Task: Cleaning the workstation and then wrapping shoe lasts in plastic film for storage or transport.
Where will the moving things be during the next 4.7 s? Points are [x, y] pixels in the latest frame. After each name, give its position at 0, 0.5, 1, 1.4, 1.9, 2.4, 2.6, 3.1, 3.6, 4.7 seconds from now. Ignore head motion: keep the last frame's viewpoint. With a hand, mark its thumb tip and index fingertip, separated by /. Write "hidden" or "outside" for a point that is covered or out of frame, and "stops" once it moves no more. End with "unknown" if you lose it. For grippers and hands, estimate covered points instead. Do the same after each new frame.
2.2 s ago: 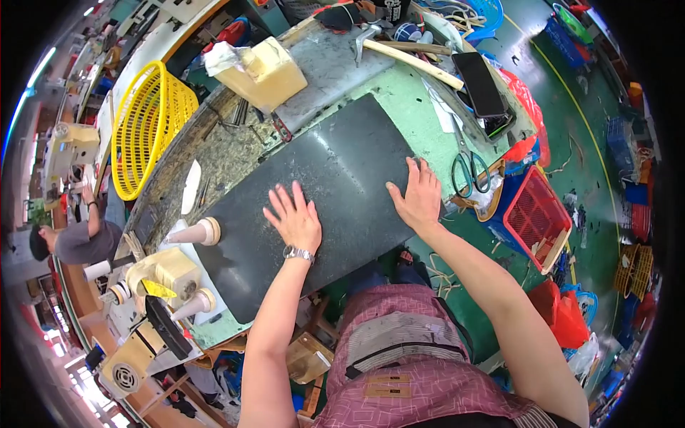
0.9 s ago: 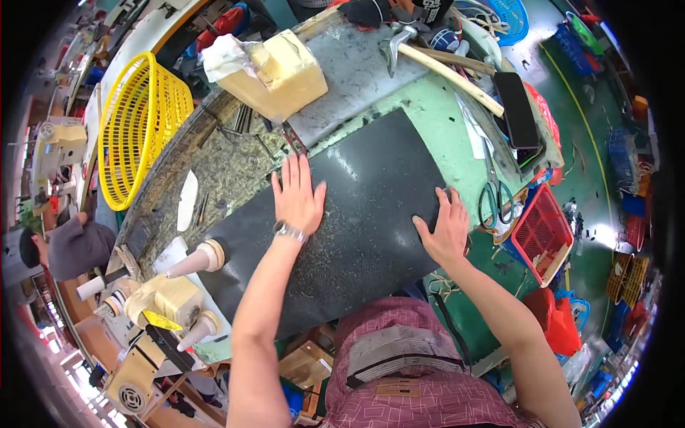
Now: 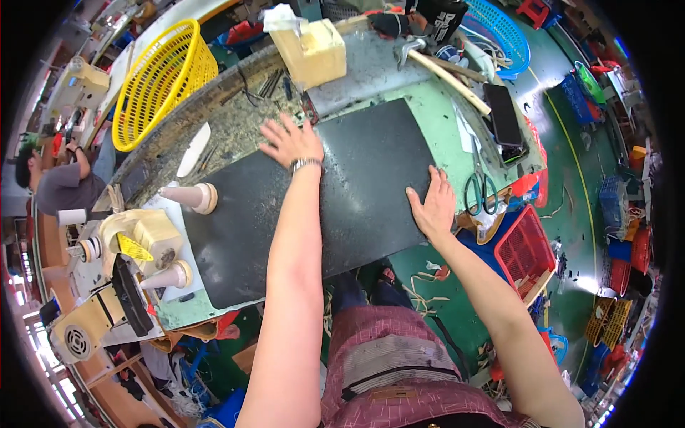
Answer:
black smartphone: [502, 114] [502, 114] [502, 114] [502, 114] [502, 114] [502, 114] [502, 114] [500, 103] [491, 97] [526, 119]
left hand: [305, 123]/[281, 114] [292, 110]/[267, 99] [361, 227]/[352, 188] [396, 145]/[382, 108] [409, 174]/[419, 141] [404, 323]/[418, 297] [346, 203]/[343, 177] [439, 235]/[443, 218] [387, 153]/[367, 126] [340, 197]/[321, 175]
right hand: [412, 191]/[436, 167] [408, 191]/[433, 167] [415, 195]/[437, 172] [420, 193]/[438, 172] [427, 190]/[442, 172] [380, 176]/[385, 152] [401, 326]/[391, 316] [492, 126]/[516, 105] [492, 121]/[501, 96] [533, 128]/[533, 109]

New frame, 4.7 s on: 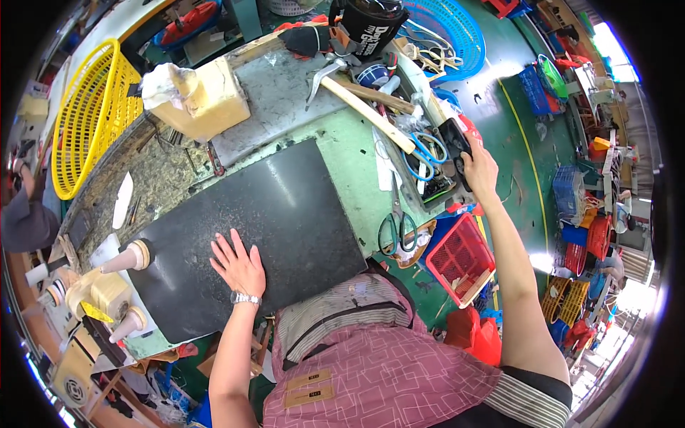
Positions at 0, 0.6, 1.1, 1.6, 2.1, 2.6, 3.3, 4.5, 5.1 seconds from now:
black smartphone: [456, 148] [436, 130] hidden hidden hidden hidden hidden hidden hidden
yellowed glue jug with white rag: [201, 100] [201, 100] [201, 100] [201, 100] [188, 90] [276, 76] [274, 85] stops
bunch of small metal hand tools: [173, 136] [173, 136] [173, 136] [173, 136] [173, 136] [173, 136] [173, 136] [143, 147] [151, 194]
right hand: [466, 153]/[469, 133] [426, 158]/[430, 135] [288, 144]/[296, 131] [236, 179]/[240, 162] [199, 115]/[216, 85] [293, 93]/[323, 69] [203, 154]/[204, 146] [183, 136]/[192, 129] [200, 135]/[204, 128]

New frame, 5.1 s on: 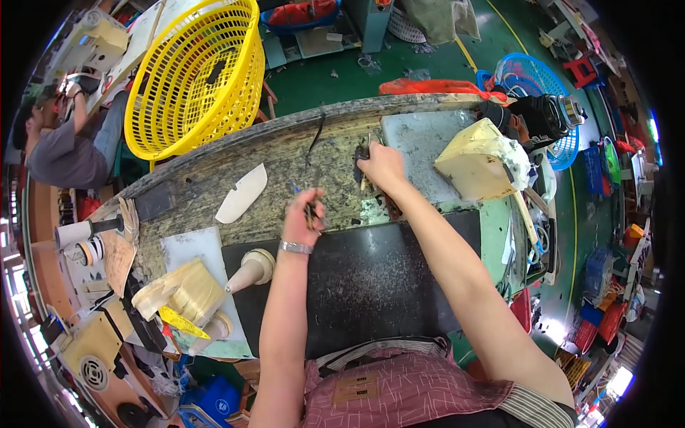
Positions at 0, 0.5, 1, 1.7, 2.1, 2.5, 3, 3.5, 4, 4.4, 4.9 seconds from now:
bunch of small metal hand tools: [311, 214] [366, 237] [345, 262] [328, 246] [295, 260] [318, 252] [323, 257] [315, 295] [302, 306] stops
left hand: [310, 193]/[319, 197] [361, 248]/[364, 221] [339, 241]/[345, 240] [336, 244]/[338, 236] [300, 250]/[305, 244] [323, 245]/[324, 237] [329, 244]/[333, 241] [330, 296]/[323, 287] [316, 303]/[309, 298] stops
right hand: [367, 162]/[369, 155] [367, 235]/[371, 207] [370, 229]/[366, 211] [344, 221]/[341, 206] [301, 220]/[302, 205] [378, 153]/[378, 151] [346, 229]/[348, 225] [445, 200]/[456, 200] [411, 209]/[421, 208] [436, 206]/[445, 210] [422, 206]/[440, 199]

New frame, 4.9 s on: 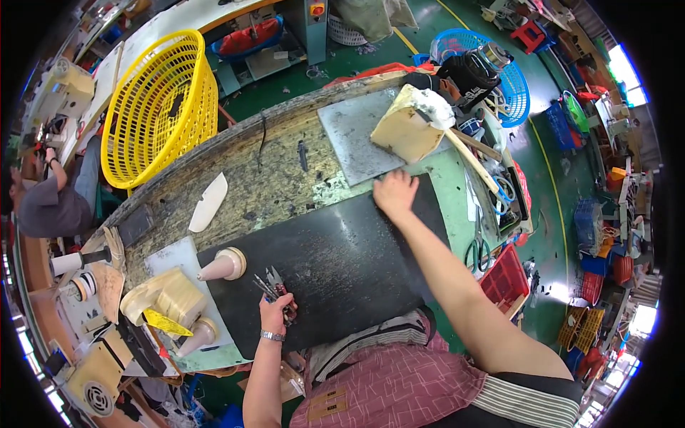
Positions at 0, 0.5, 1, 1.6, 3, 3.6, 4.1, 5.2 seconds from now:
yellowed glue jug with yellow spatula: [166, 303] [166, 303] [166, 303] [166, 303] [157, 304] [114, 298] stops
beige cone spool: [199, 335] [199, 335] [199, 335] [199, 335] [199, 335] [199, 335] [162, 344] [148, 341]
white plastic cutting board: [189, 275] [189, 275] [189, 275] [189, 275] [189, 275] [185, 294] [178, 296] [169, 301]
flat cream curved scraper: [209, 202] [209, 202] [209, 202] [209, 202] [256, 153] [291, 155] [309, 150] [280, 214]
bunch of small metal hand tools: [277, 293] [280, 293] [282, 294] [283, 291] [228, 319] [226, 315] [213, 302] [263, 348]
left hand: [289, 295]/[281, 292] [293, 297]/[288, 294] [296, 298]/[291, 293] [295, 295]/[290, 292] [240, 318]/[227, 312] [231, 321]/[212, 310] [217, 311]/[204, 304] [269, 351]/[259, 352]
right hand: [373, 184]/[390, 174] [387, 179]/[396, 174] [384, 182]/[393, 173] [379, 179]/[381, 180] [263, 160]/[259, 154] [296, 159]/[288, 148] [320, 164]/[312, 150] [304, 212]/[300, 210]

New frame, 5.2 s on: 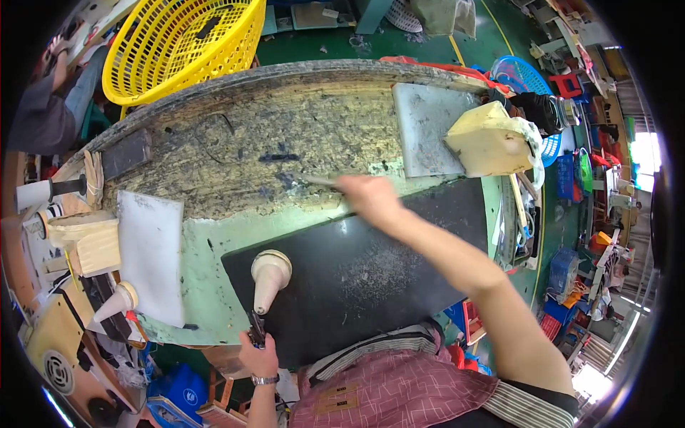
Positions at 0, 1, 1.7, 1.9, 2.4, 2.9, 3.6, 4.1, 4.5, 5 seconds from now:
flat cream curved scraper: [324, 183] [227, 112] [216, 151] [289, 108] [254, 113] [355, 134] [372, 114] [220, 161] [164, 128] [202, 198]
right hand: [352, 189]/[347, 185] [242, 132]/[237, 122] [252, 151]/[228, 149] [296, 125]/[293, 121] [256, 134]/[257, 132] [363, 149]/[365, 140] [350, 134]/[349, 120] [244, 140]/[236, 133] [184, 133]/[172, 126] [235, 180]/[212, 177]

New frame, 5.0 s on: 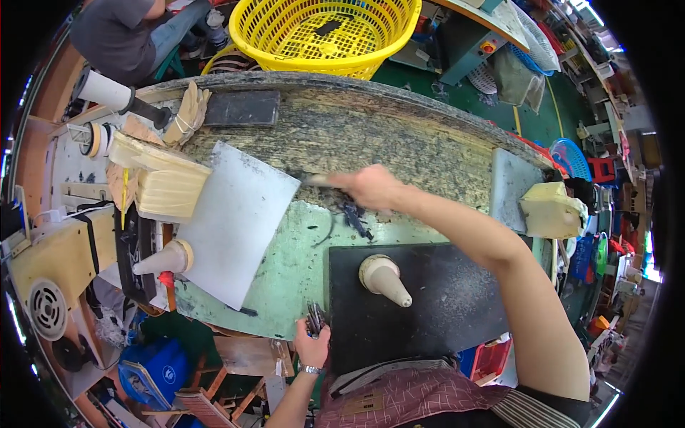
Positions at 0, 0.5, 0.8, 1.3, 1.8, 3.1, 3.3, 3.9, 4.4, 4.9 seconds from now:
flat cream curved scraper: [321, 181] [318, 196] [364, 144] [307, 161] [344, 184] [285, 284] [276, 306] [306, 306] [270, 340] [279, 379]
bunch of small metal hand tools: [315, 320] [316, 318] [303, 360] [314, 359] [317, 356] [274, 377] [226, 330] [292, 344] [256, 383] [241, 360]
dark blue scrap strip: [354, 219] [317, 217] [299, 219] [299, 219] [299, 219] [299, 299] hidden hidden hidden hidden
left hand: [329, 325]/[316, 322] [327, 325]/[316, 321] [318, 362]/[310, 362] [325, 364]/[316, 362] [328, 361]/[321, 359] [276, 373]/[277, 372] [237, 334]/[225, 327] [289, 353]/[283, 330] [264, 390]/[259, 380] [245, 359]/[246, 345]
right hand: [364, 177]/[341, 165] [327, 200]/[326, 184] [372, 163]/[372, 152] [319, 147]/[309, 143] [332, 176]/[323, 176] [309, 290]/[306, 286] [304, 307]/[296, 295] [310, 329]/[310, 311] [285, 337]/[278, 329] [315, 384]/[304, 376]

